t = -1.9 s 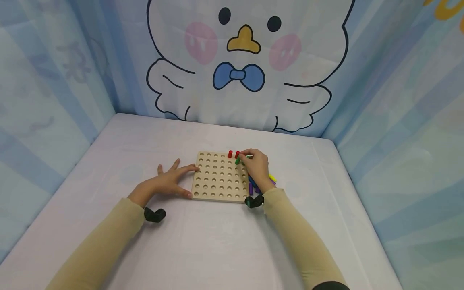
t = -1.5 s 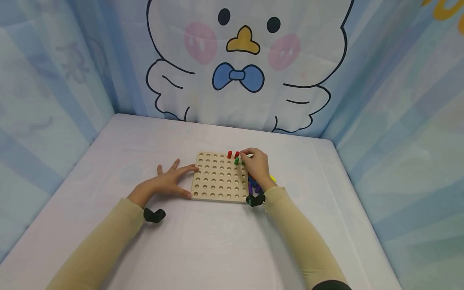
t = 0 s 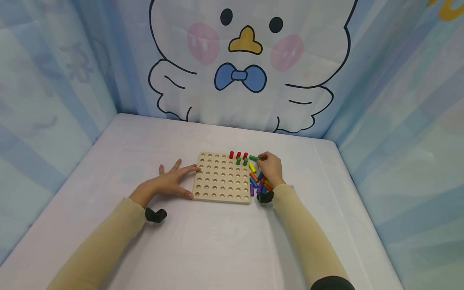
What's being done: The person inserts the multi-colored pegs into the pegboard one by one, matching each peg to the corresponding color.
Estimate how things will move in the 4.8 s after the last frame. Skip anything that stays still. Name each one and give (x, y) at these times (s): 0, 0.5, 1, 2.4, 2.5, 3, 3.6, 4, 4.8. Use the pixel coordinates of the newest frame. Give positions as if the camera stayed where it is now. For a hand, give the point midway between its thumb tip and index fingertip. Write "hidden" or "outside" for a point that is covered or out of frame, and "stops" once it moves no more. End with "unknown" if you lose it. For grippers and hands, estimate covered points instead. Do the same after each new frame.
green peg: (254, 158) (264, 155) hidden (232, 160) stops
right hand: (260, 159) (261, 153) (255, 148) (235, 155) (235, 156) (235, 156) (235, 157) (252, 162) (263, 190)

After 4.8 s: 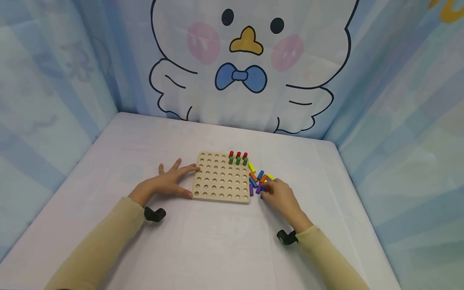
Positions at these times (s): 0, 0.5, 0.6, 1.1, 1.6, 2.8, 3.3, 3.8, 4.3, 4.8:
blue peg: (262, 195) (265, 193) (265, 193) (260, 186) (251, 177) (247, 169) stops
right hand: (262, 190) (265, 194) (265, 194) (261, 183) (255, 172) (253, 165) (251, 165) (251, 175) (251, 179) (252, 181)

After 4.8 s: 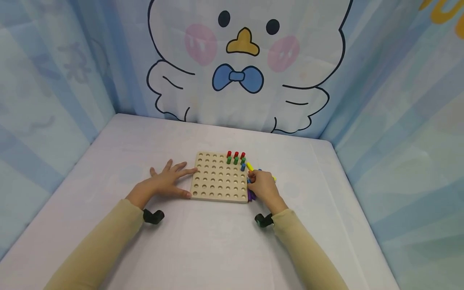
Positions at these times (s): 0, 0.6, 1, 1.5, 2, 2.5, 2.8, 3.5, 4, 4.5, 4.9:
blue peg: (252, 180) (250, 175) (246, 166) (245, 161) (239, 165) stops
right hand: (249, 181) (249, 177) (247, 168) (245, 163) (243, 163) (240, 163) (240, 164) (242, 163) (256, 163) (258, 170) (256, 170)

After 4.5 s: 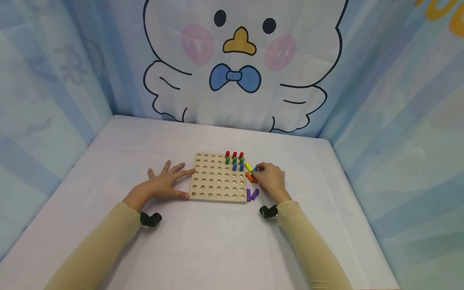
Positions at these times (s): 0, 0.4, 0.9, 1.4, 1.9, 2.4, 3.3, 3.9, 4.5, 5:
blue peg: (256, 170) (255, 170) (256, 170) (253, 163) (245, 160) (232, 164) (228, 167) stops
right hand: (257, 169) (255, 170) (255, 171) (251, 165) (243, 159) (238, 159) (232, 163) (236, 162) (246, 175) (246, 192)

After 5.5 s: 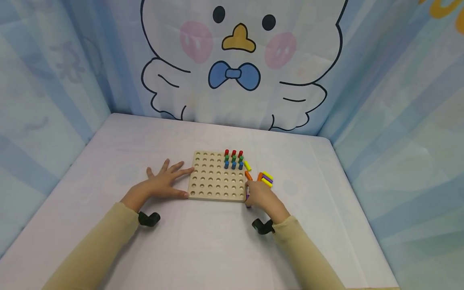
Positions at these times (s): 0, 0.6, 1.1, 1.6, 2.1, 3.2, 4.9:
purple peg: (248, 193) (248, 189) (244, 184) (241, 173) stops
purple peg: (254, 195) (254, 195) (254, 195) (254, 195) (254, 195) (254, 195) (244, 178)
right hand: (247, 196) (246, 189) (244, 177) (246, 168) (246, 168) (249, 182) (245, 174)

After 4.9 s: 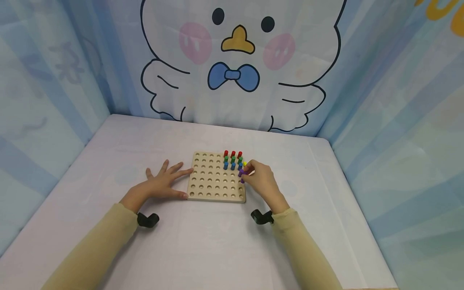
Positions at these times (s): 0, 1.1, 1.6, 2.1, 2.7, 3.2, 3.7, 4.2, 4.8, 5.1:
purple peg: (243, 179) (235, 173) stops
purple peg: hidden hidden (269, 181) (269, 181) (269, 181) (269, 181) (269, 181) (266, 177) (266, 173) (260, 170)
right hand: (244, 174) (239, 169) (238, 170) (237, 170) (242, 170) (254, 170) (267, 171) (266, 176) (265, 173) (259, 170)

